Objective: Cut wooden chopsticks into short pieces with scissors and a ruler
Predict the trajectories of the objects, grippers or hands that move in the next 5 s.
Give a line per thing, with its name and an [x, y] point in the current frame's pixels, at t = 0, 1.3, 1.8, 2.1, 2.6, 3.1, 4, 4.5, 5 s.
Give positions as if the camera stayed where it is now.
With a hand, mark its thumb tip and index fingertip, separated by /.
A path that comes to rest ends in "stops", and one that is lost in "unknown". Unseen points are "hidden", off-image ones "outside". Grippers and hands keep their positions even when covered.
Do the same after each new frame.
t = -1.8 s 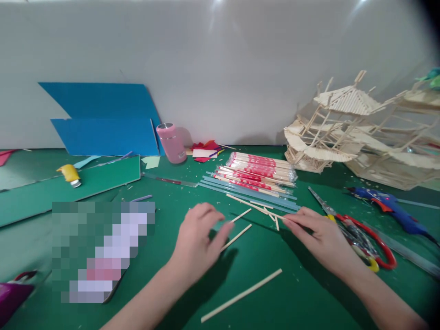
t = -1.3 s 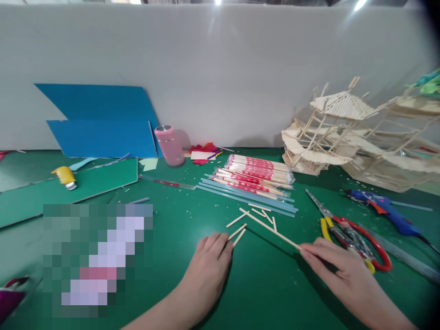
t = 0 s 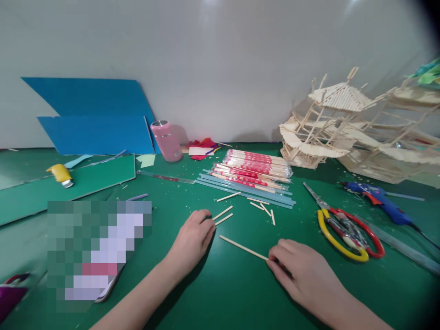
wooden chopstick: [212, 227] [231, 247] [242, 273] [247, 269] [246, 269] [246, 269] [255, 258] [255, 258] [260, 237]
left hand: [214, 227]/[216, 230] [238, 242]/[242, 252] [238, 288]/[239, 294] [246, 287]/[246, 292] [230, 254]/[236, 250] [225, 249]/[234, 253] [228, 254]/[236, 259] [234, 260]/[236, 268] [211, 221]/[208, 226]
right hand: [273, 260]/[274, 268] [254, 227]/[249, 231] [251, 235]/[241, 232] [253, 234]/[241, 229] [277, 237]/[270, 237] [280, 251]/[274, 256] [265, 275]/[257, 272] [267, 267]/[267, 276] [267, 255]/[274, 267]

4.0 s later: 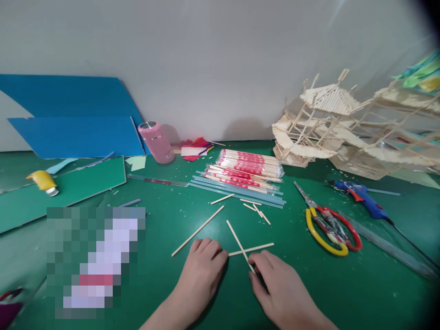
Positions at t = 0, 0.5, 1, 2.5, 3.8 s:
wooden chopstick: [198, 231] [198, 231] [201, 228] [256, 236] [258, 239]
wooden chopstick: [247, 260] [247, 260] [252, 242] [262, 241] [265, 243]
left hand: [222, 258]/[230, 260] [228, 263]/[230, 269] [205, 227]/[202, 231] [264, 225]/[262, 231] [267, 230]/[265, 239]
right hand: [256, 274]/[250, 272] [258, 267]/[258, 275] [258, 257]/[265, 268] [263, 211]/[250, 212] [265, 211]/[253, 216]

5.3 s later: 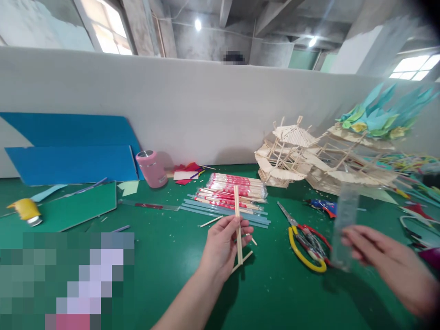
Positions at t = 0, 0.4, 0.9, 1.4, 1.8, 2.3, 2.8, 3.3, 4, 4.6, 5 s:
clear plastic ruler: [344, 226] [250, 228] [244, 229] [243, 231] stops
right hand: [333, 237]/[326, 238] [256, 233]/[254, 241] [251, 232]/[250, 239] [249, 231]/[249, 241] stops

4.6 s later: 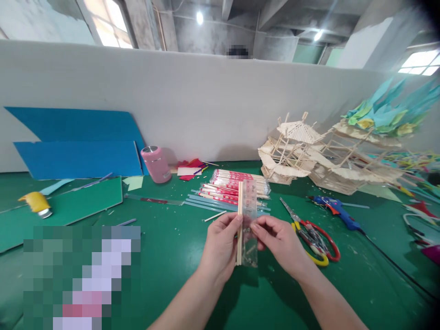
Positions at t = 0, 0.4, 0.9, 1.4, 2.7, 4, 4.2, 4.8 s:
left hand: [246, 216]/[246, 217] [246, 216]/[245, 218] [246, 218]/[246, 219] [246, 218]/[247, 220] [247, 217]/[246, 219] [248, 217]/[247, 221] [248, 218]/[248, 221] [249, 221]/[250, 226]
right hand: [254, 225]/[252, 234] [254, 226]/[252, 235] [253, 227]/[252, 236] [254, 228]/[251, 236] [255, 229]/[250, 236] [253, 229]/[250, 239] [252, 230]/[250, 240] [252, 232]/[250, 243]

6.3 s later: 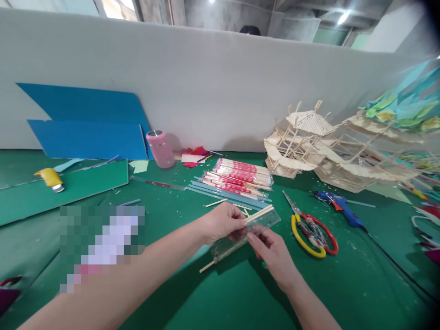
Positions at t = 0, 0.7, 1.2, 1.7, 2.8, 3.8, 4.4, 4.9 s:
wooden chopstick: [244, 221] [246, 228] [252, 230] [262, 231] [263, 224] [260, 225] [268, 219] [275, 217]
wooden chopstick: [245, 224] [247, 231] [252, 233] [262, 233] [263, 227] [261, 228] [269, 222] [275, 221]
clear plastic ruler: [247, 235] [249, 242] [254, 245] [264, 246] [264, 239] [260, 240] [268, 234] [276, 232]
left hand: [252, 225]/[250, 235] [255, 233]/[252, 243] [257, 236]/[254, 250] [250, 245]/[255, 253] [249, 231]/[247, 243] [247, 229]/[243, 245] [251, 235]/[251, 235] [244, 218]/[244, 228]
right hand: [250, 237]/[247, 238] [260, 222]/[257, 224] [268, 223]/[263, 221] [280, 222]/[276, 220] [281, 217]/[273, 215] [272, 218]/[267, 227] [283, 214]/[284, 226] [287, 215]/[292, 228]

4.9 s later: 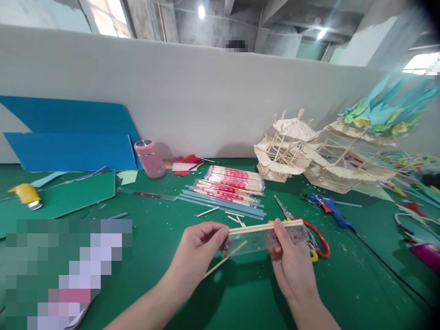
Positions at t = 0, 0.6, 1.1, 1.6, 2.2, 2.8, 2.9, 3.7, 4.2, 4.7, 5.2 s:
wooden chopstick: [264, 225] [262, 226] [264, 223] [265, 216] [265, 214] [261, 214] [261, 214] [265, 215] [263, 215] stops
wooden chopstick: [264, 229] [262, 229] [264, 226] [265, 219] [265, 217] [261, 217] [261, 217] [265, 217] [263, 218] stops
clear plastic ruler: [265, 241] [262, 241] [265, 238] [265, 229] [265, 226] [261, 227] [261, 226] [265, 227] [263, 228] stops
left hand: [232, 228]/[233, 239] [229, 228]/[232, 238] [226, 224]/[232, 231] [264, 237]/[264, 231] [269, 226]/[272, 237] [262, 226]/[270, 238] [260, 226]/[269, 240] [260, 226]/[266, 243] [264, 226]/[265, 242] [263, 226]/[265, 248] [263, 227]/[264, 239]
right hand: [276, 222]/[281, 235] [276, 221]/[278, 234] [277, 219]/[282, 235] [282, 214]/[281, 231] [279, 213]/[280, 230] [276, 213]/[277, 229] [276, 212]/[276, 228] [280, 212]/[277, 224] [279, 213]/[276, 223] [277, 212]/[276, 226] [275, 212]/[273, 224]

